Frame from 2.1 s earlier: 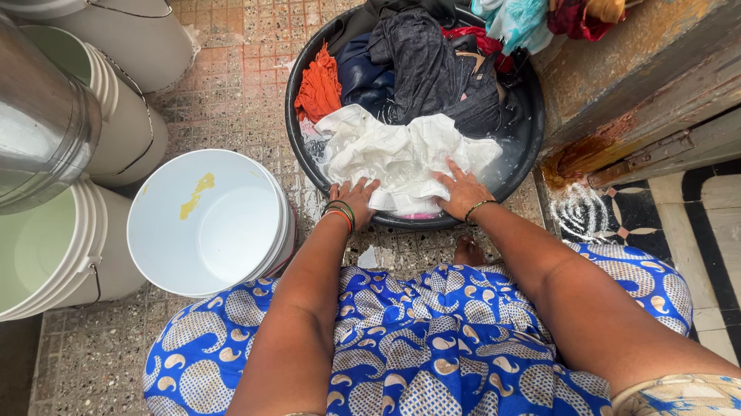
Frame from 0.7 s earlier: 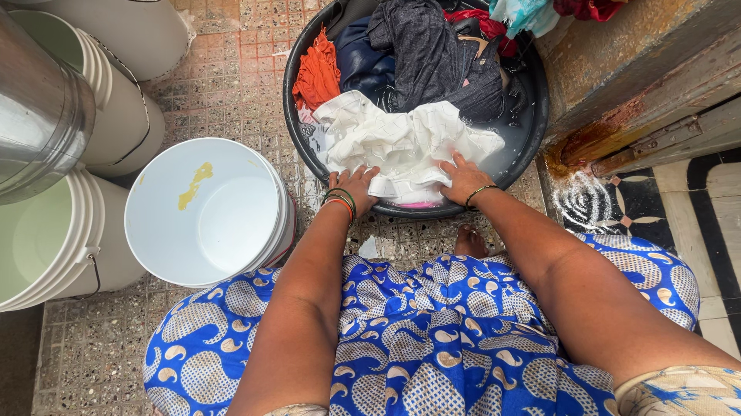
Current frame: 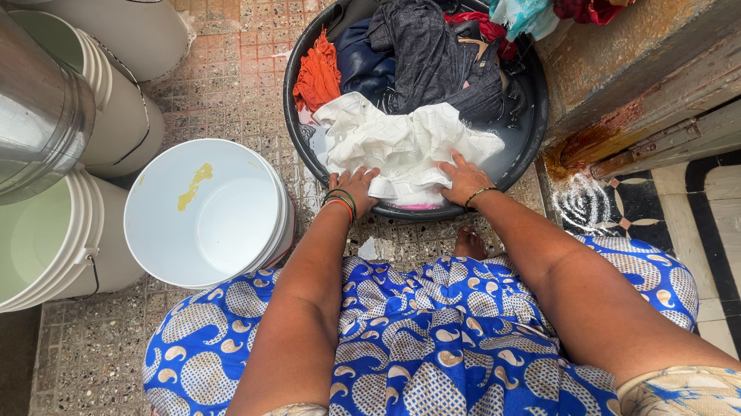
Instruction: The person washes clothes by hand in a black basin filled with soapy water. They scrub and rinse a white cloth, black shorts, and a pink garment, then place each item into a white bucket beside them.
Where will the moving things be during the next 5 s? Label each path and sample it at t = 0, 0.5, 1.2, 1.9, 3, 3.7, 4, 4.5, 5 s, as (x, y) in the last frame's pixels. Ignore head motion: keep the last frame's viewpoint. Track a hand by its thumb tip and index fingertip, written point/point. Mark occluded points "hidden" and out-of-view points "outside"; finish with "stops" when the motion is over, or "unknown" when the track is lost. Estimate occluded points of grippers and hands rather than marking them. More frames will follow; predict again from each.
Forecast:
left hand: (375, 202)/(375, 169) (375, 202)/(375, 169) (375, 201)/(375, 169) (375, 201)/(375, 169) (374, 203)/(375, 169) (374, 202)/(374, 169) (376, 203)/(374, 170) (377, 201)/(374, 169) (352, 155)/(356, 132)
right hand: (436, 192)/(438, 165) (437, 193)/(438, 165) (439, 194)/(438, 165) (435, 194)/(439, 164) (435, 194)/(439, 165) (434, 194)/(438, 164) (435, 198)/(437, 165) (433, 192)/(437, 169) (441, 151)/(440, 139)

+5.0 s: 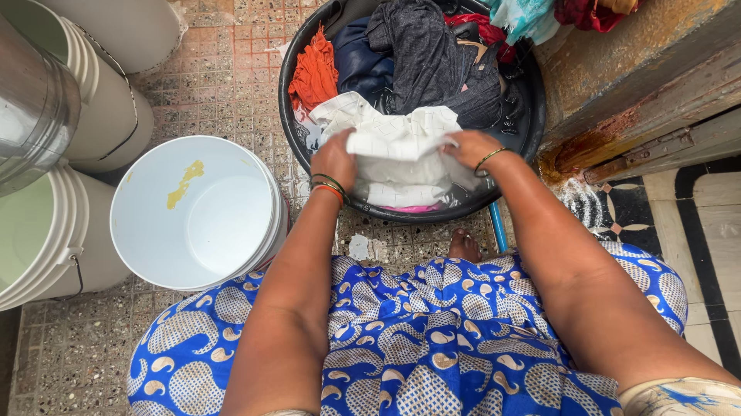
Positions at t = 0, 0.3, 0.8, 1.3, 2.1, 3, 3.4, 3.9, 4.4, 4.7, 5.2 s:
white cloth: (398, 148) (401, 127) (398, 157) (396, 167) (393, 158) (415, 130) (403, 88) (385, 137) (418, 80) (405, 55) (421, 16)
left hand: (349, 153)/(353, 129) (336, 97)/(329, 78) (367, 160)/(385, 124) (364, 176)/(382, 143) (351, 154)/(358, 129) (396, 128)/(371, 71) (431, 160)/(384, 111) (386, 111)/(404, 125) (390, 126)/(393, 169) (385, 100)/(468, 109) (387, 5)/outside
right hand: (438, 149)/(437, 137) (468, 76)/(461, 42) (417, 178)/(398, 136) (422, 183)/(402, 145) (434, 151)/(425, 140) (417, 106)/(426, 74) (398, 76)/(403, 27) (407, 173)/(401, 88) (453, 51)/(463, 15) (435, 54)/(449, 6) (500, 80)/(434, 93)

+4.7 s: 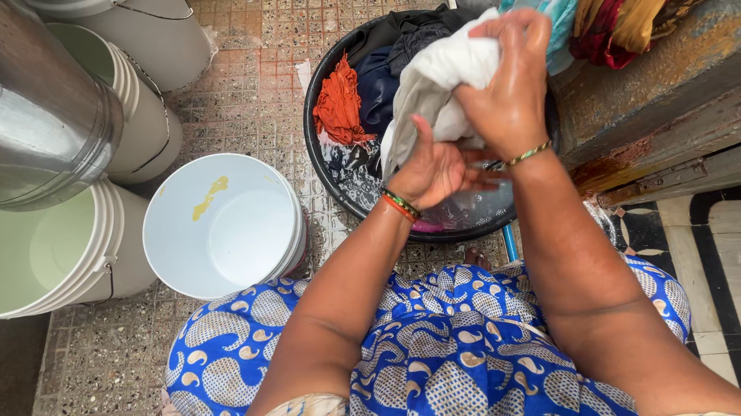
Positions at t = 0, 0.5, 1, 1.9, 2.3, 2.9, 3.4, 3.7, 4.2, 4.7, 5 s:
white cloth: (438, 79) (454, 45) (444, 151) (444, 133) (427, 135) (439, 129) (399, 149) (385, 168) (399, 166) (418, 155) (414, 176)
left hand: (416, 119)/(491, 130) (423, 34)/(474, 9) (405, 192)/(433, 191) (392, 164)/(378, 149) (351, 128)/(346, 138) (427, 157)/(428, 124) (457, 240)/(461, 234) (446, 252)/(439, 247) (447, 247)/(449, 243) (399, 159)/(406, 172) (425, 174)/(431, 169)
right hand: (465, 79)/(481, 38) (522, 104)/(459, 113) (478, 114)/(424, 102) (445, 126)/(440, 117) (436, 129)/(433, 117) (434, 133)/(417, 129) (398, 162)/(390, 145) (385, 181)/(379, 159) (405, 155)/(392, 153) (445, 113)/(412, 118) (408, 175)/(403, 171)

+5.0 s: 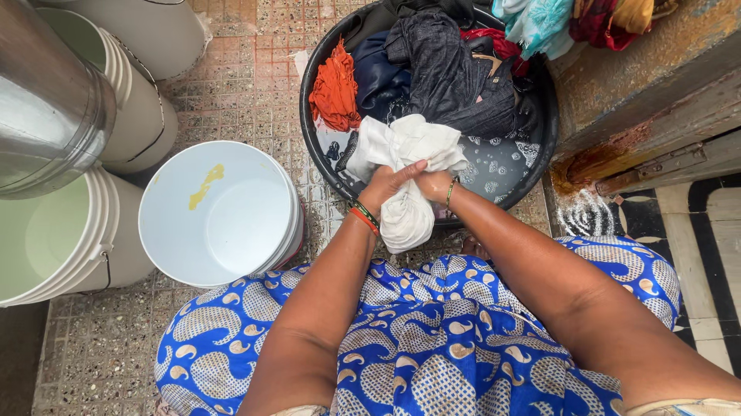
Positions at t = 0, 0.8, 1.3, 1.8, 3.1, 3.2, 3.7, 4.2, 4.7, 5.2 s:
white cloth: (408, 168) (423, 157) (432, 192) (411, 211) (425, 200) (422, 202) (418, 231) (407, 214) (387, 165) (208, 161)
left hand: (418, 165)/(425, 160) (408, 157)/(430, 152) (448, 196)/(454, 196) (440, 207)/(438, 174) (458, 176)/(462, 174) (458, 186)/(457, 182) (440, 213)/(426, 215) (429, 211)/(428, 206) (408, 170)/(408, 155) (220, 183)/(186, 157)
right hand: (402, 167)/(397, 162) (484, 138)/(426, 149) (425, 137)/(429, 119) (396, 160)/(389, 146) (457, 109)/(447, 113) (433, 113)/(432, 135) (400, 157)/(405, 170) (449, 127)/(415, 158) (475, 111)/(430, 116) (422, 167)/(425, 169)

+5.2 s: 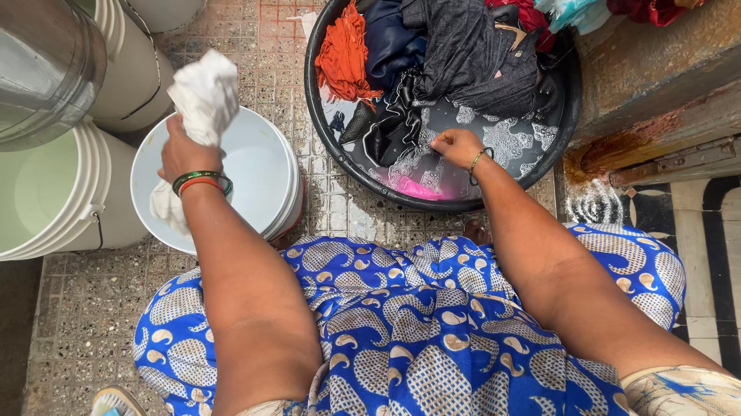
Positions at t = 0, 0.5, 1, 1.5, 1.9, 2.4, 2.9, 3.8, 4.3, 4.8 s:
white cloth: (199, 121) (219, 191) stops
black shorts with white stripes: (394, 121) (394, 121) (392, 120) (395, 120) (415, 125) (456, 101) (478, 92) (457, 115) (429, 124) (422, 108)
pink garment: (417, 188) (406, 183) (428, 160) (424, 179) stops
left hand: (218, 148)/(183, 118) (297, 129)/(272, 112) (383, 168)/(382, 139) (409, 168)/(410, 159) (409, 109)/(403, 113) (403, 159)/(368, 108) (388, 111)/(385, 108) (402, 173)/(406, 139) (390, 86)/(393, 80) (354, 61)/(347, 55)
right hand: (431, 145)/(435, 147) (424, 189)/(425, 181) (463, 137)/(467, 143) (422, 177)/(414, 133) (428, 119)/(427, 114) (510, 75)/(505, 57) (622, 29)/(614, 15) (534, 71)/(539, 46) (454, 168)/(452, 139) (492, 103)/(482, 95)

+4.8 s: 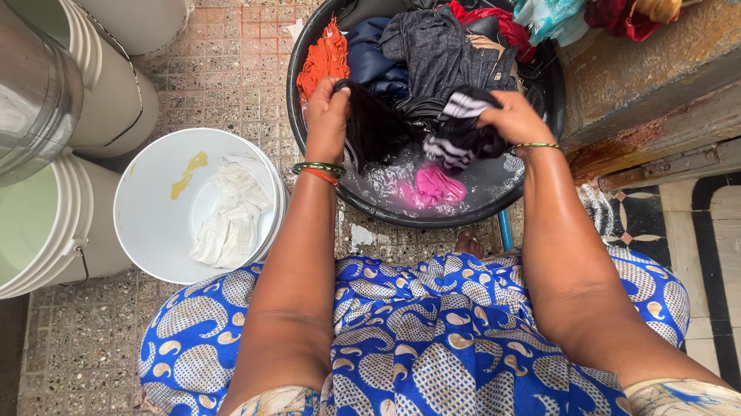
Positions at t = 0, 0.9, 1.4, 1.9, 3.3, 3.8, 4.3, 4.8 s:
black shorts with white stripes: (417, 129) (427, 129) (410, 134) (400, 126) (377, 146) (387, 153) (431, 145) (424, 132)
left hand: (347, 84)/(340, 79) (367, 115)/(368, 88) (350, 100)/(346, 87) (337, 86)/(346, 88) (361, 142)/(351, 117) (399, 160)/(394, 128) (395, 132)/(393, 123) (325, 115)/(327, 103)
right hand: (480, 118)/(471, 111) (491, 89)/(497, 61) (449, 101)/(445, 90) (456, 87)/(451, 75) (381, 195)/(355, 164) (416, 135)/(407, 160) (486, 109)/(461, 95) (523, 110)/(546, 17)

